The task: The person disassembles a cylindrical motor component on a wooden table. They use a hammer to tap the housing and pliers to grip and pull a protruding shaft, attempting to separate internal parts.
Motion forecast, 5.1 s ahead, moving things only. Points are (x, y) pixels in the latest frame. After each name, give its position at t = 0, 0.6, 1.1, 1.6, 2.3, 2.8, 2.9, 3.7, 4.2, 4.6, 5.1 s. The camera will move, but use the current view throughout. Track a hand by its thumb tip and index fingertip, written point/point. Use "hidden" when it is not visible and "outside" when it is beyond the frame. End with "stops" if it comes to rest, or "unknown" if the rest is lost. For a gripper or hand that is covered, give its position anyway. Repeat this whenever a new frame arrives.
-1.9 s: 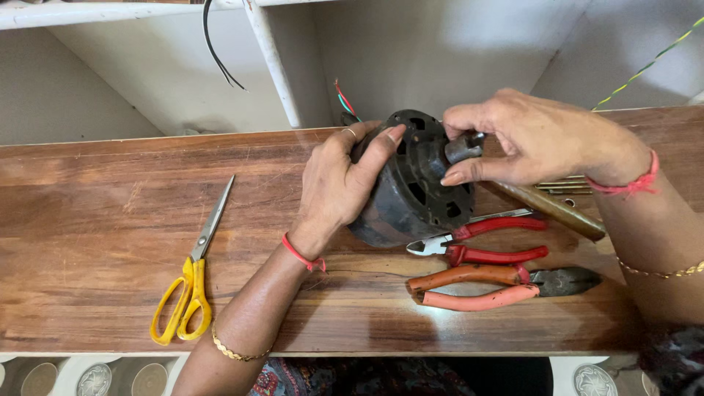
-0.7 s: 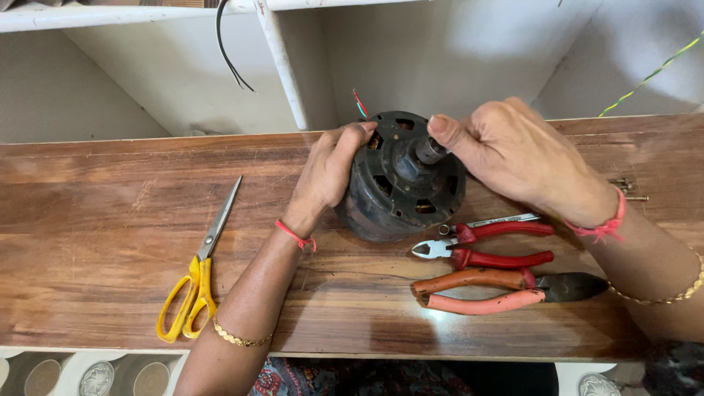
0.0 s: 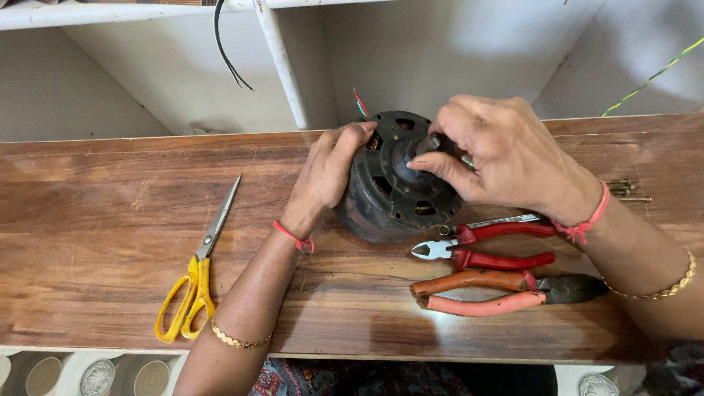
black cylindrical motor: (403, 176) (404, 175) (402, 175) (392, 188) (376, 196) (377, 196) (382, 192) (396, 171) (399, 170) (405, 168) (398, 170)
hammer with wooden handle: (547, 209) (547, 209) (547, 209) (547, 209) (547, 209) (547, 209) (547, 209) (547, 209) (547, 209) (529, 190) (520, 192)
left hand: (355, 127)/(370, 122) (355, 127)/(369, 122) (356, 126)/(369, 125) (368, 172)/(380, 139) (345, 162)/(385, 135) (343, 158)/(378, 136) (344, 155)/(378, 134) (378, 198)/(376, 104) (393, 160)/(386, 133) (388, 142)/(370, 132) (401, 133)/(355, 101)
right hand: (418, 164)/(446, 139) (444, 167)/(420, 138) (422, 174)/(429, 140) (415, 237)/(402, 173) (438, 181)/(398, 142) (420, 181)/(388, 146) (421, 170)/(392, 145) (421, 126)/(407, 138) (473, 118)/(484, 117) (481, 182)/(494, 162) (486, 191)/(491, 166)

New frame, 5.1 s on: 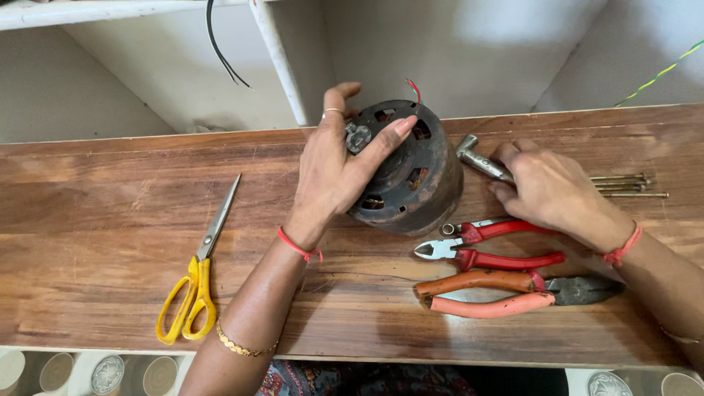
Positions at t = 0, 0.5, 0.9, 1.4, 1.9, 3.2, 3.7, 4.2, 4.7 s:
black cylindrical motor: (404, 167) (391, 168) (377, 158) (377, 162) (373, 160) (356, 168) (364, 168) (386, 162) (412, 155)
hammer with wooden handle: (532, 189) (545, 186) (590, 118) (567, 141) (565, 118) (544, 195) (530, 194) stops
left hand: (406, 128)/(359, 96) (365, 129)/(366, 97) (333, 112)/(357, 94) (331, 115)/(353, 95) (327, 116)/(353, 98) (309, 124)/(344, 102) (315, 124)/(339, 111) (329, 125)/(354, 116) (349, 141)/(361, 130)
right hand: (496, 187)/(501, 162) (506, 185)/(521, 168) (550, 124)/(578, 100) (574, 144)/(539, 117) (555, 130)/(509, 114) (490, 203)/(487, 185) (391, 249)/(415, 97) (397, 233)/(420, 106) (449, 205)/(419, 87)

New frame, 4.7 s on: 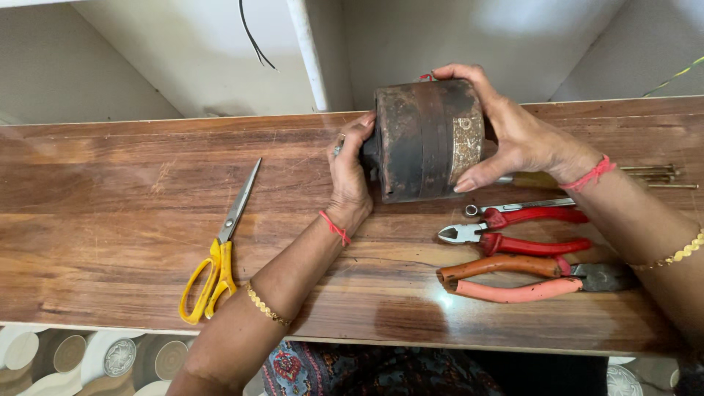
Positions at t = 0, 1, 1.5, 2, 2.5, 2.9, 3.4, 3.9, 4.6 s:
black cylindrical motor: (427, 140) (430, 139) (435, 137) (423, 126) (426, 126) (423, 126) (420, 134) (428, 137) (431, 149)
hammer with wooden handle: (539, 180) (539, 180) (566, 182) (556, 222) (584, 190) (576, 182) (567, 225) (576, 221) (603, 226)
left hand: (363, 125)/(375, 115) (426, 218)/(404, 73) (426, 205)/(400, 79) (413, 186)/(380, 75) (415, 186)/(382, 74) (415, 188)/(380, 78) (415, 189)/(378, 79) (423, 205)/(388, 93) (438, 206)/(393, 104)
right hand: (464, 189)/(436, 70) (483, 189)/(458, 88) (560, 194)/(564, 175) (539, 195)/(552, 178) (549, 189)/(569, 182) (526, 196)/(559, 182) (535, 206)/(559, 185) (527, 224)/(568, 209) (574, 227)/(615, 199)

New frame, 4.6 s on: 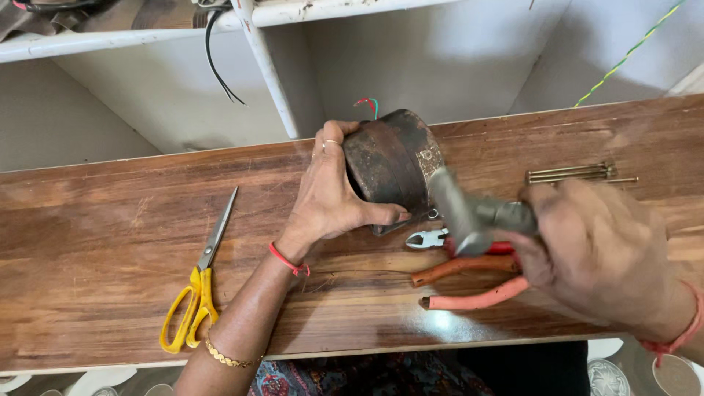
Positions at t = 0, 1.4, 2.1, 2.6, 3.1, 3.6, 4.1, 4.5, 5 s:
black cylindrical motor: (392, 167) (385, 159) (381, 152) (383, 150) (381, 158) (400, 161) (394, 165) stops
hammer with wooden handle: (533, 220) (523, 224) (512, 246) (538, 215) (551, 191) (545, 200) stops
left hand: (402, 217)/(355, 130) (364, 159)/(360, 119) (363, 140)/(354, 116) (363, 139)/(354, 119) (369, 138)/(365, 132) (360, 128)/(340, 119) (343, 205)/(332, 209) (324, 187)/(339, 222) (316, 185)/(340, 218)
right hand: (513, 223)/(541, 197) (497, 241)/(507, 212) (486, 250)/(487, 231) (484, 222)/(496, 208) (505, 205)/(518, 186) (461, 138)/(462, 88) (405, 128)/(397, 109) (403, 128)/(395, 109) (399, 128)/(393, 109)

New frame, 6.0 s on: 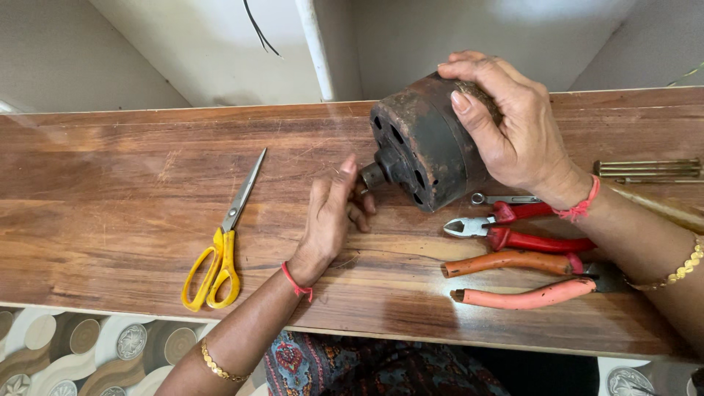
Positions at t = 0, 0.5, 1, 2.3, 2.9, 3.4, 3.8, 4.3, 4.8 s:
left hand: (347, 161)/(364, 191) (375, 173)/(369, 173) (365, 179)/(367, 174) (394, 193)/(370, 161) (392, 194)/(362, 174) (386, 171)/(365, 176) (376, 159)/(367, 185) (359, 155)/(363, 186) (358, 154)/(380, 164)

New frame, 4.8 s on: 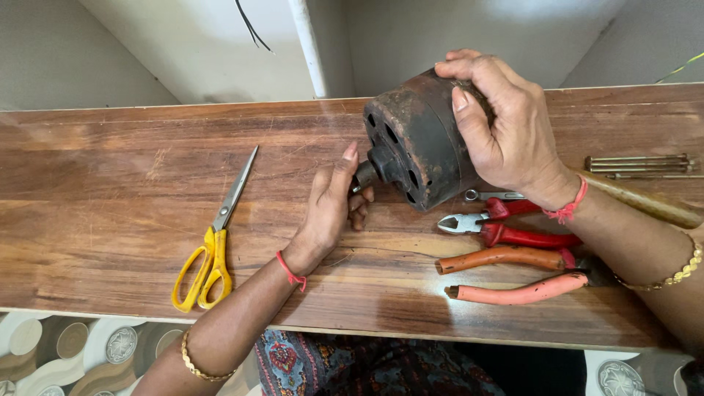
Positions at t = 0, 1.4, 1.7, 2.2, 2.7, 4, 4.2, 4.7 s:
left hand: (349, 152)/(372, 162) (349, 156)/(355, 177) (349, 155)/(370, 174) (367, 192)/(340, 197) (355, 170)/(353, 210) (354, 174)/(340, 185) (379, 194)/(343, 184) (363, 168)/(361, 201)

